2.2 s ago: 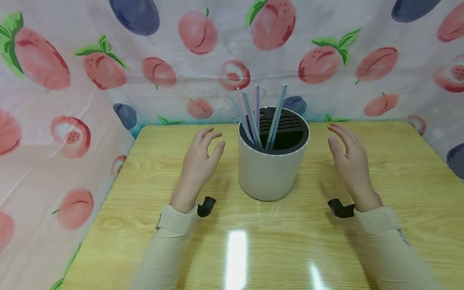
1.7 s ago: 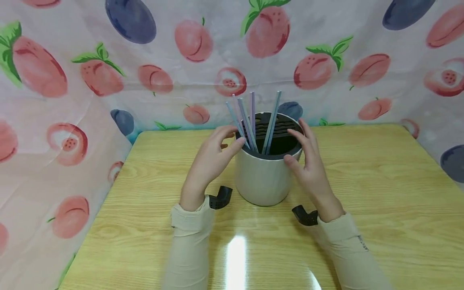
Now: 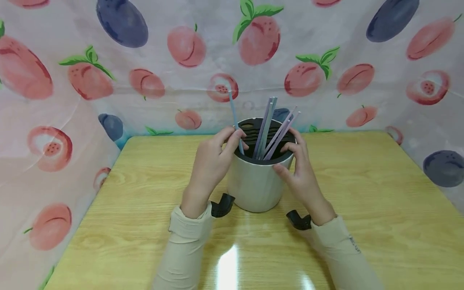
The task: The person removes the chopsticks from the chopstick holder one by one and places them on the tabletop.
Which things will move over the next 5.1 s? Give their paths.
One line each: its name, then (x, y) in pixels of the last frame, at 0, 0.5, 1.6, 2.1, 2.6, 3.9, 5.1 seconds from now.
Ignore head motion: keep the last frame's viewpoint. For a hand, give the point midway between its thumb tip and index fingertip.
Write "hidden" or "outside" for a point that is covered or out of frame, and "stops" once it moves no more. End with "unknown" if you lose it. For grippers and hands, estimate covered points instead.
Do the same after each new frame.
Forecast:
blue chopstick: (236, 126) (242, 129) (213, 121) (184, 121) (207, 135) (216, 176) (213, 183)
left hand: (245, 138) (252, 139) (229, 128) (186, 116) (206, 123) (216, 160) (217, 163)

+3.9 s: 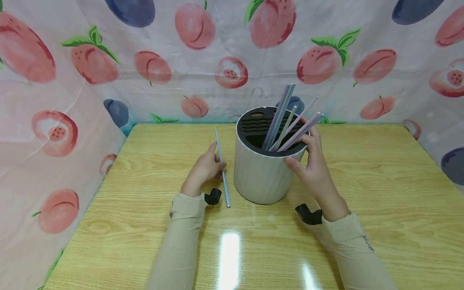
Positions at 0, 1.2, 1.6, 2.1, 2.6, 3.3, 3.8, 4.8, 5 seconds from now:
pink chopstick: hidden hidden hidden hidden (275, 121) (275, 121) (282, 126) (270, 122) (265, 120)
left hand: (223, 151) (223, 154) (227, 144) (231, 134) (240, 128) (273, 134) (280, 142) (267, 142) (264, 140)

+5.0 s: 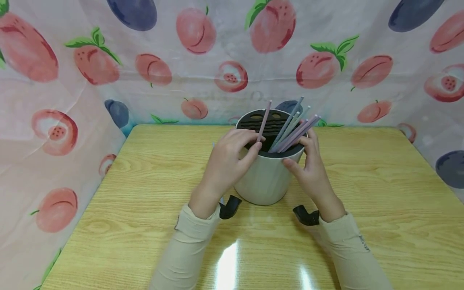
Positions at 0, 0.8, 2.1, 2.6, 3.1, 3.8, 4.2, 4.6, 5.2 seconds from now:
pink chopstick: (264, 123) (240, 126) (197, 119) (199, 132) (199, 143) (206, 162) (208, 169) (209, 173) (208, 176)
left hand: (263, 142) (250, 135) (206, 116) (204, 122) (204, 133) (208, 146) (210, 152) (212, 155) (213, 159)

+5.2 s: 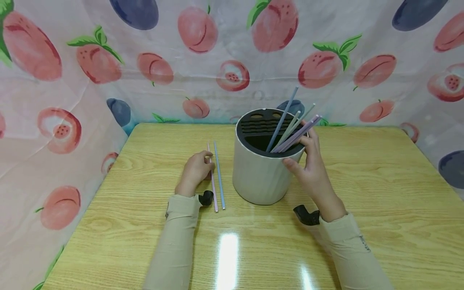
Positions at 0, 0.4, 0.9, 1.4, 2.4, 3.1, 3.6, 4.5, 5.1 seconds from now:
pink chopstick: (212, 177) (210, 187) stops
purple chopstick: (294, 135) (294, 135) (294, 135) (294, 135) (294, 135) (295, 136) (287, 137) (264, 119) (232, 120)
left hand: (214, 159) (217, 150) (226, 135) (242, 133) (278, 151) (276, 153) (275, 152) (264, 138) (243, 129)

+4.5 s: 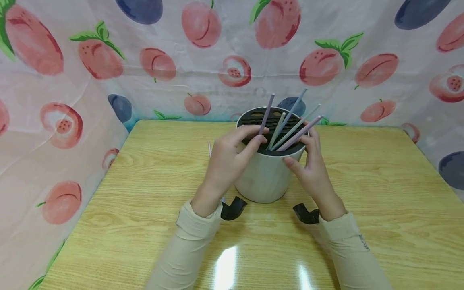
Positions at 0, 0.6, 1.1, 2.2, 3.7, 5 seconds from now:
purple chopstick: (266, 116) (234, 118) (203, 112) (204, 116) (210, 170) (216, 173)
left hand: (266, 135) (246, 125) (217, 113) (208, 111) (210, 151) (218, 152)

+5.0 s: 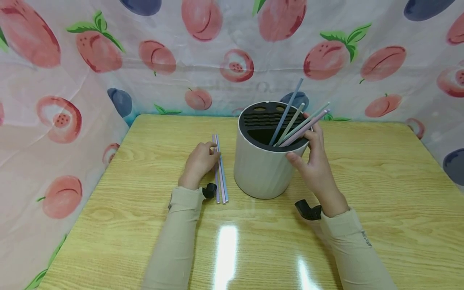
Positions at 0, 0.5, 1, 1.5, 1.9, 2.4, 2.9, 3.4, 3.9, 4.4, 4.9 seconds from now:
green chopstick: (291, 124) (291, 124) (291, 124) (291, 124) (290, 125) (279, 125) (250, 114) (193, 102) (162, 100) (163, 97) (200, 117)
left hand: (219, 148) (230, 132) (247, 131) (274, 143) (280, 144) (277, 144) (263, 127) (212, 103) (186, 100) (185, 100) (207, 113)

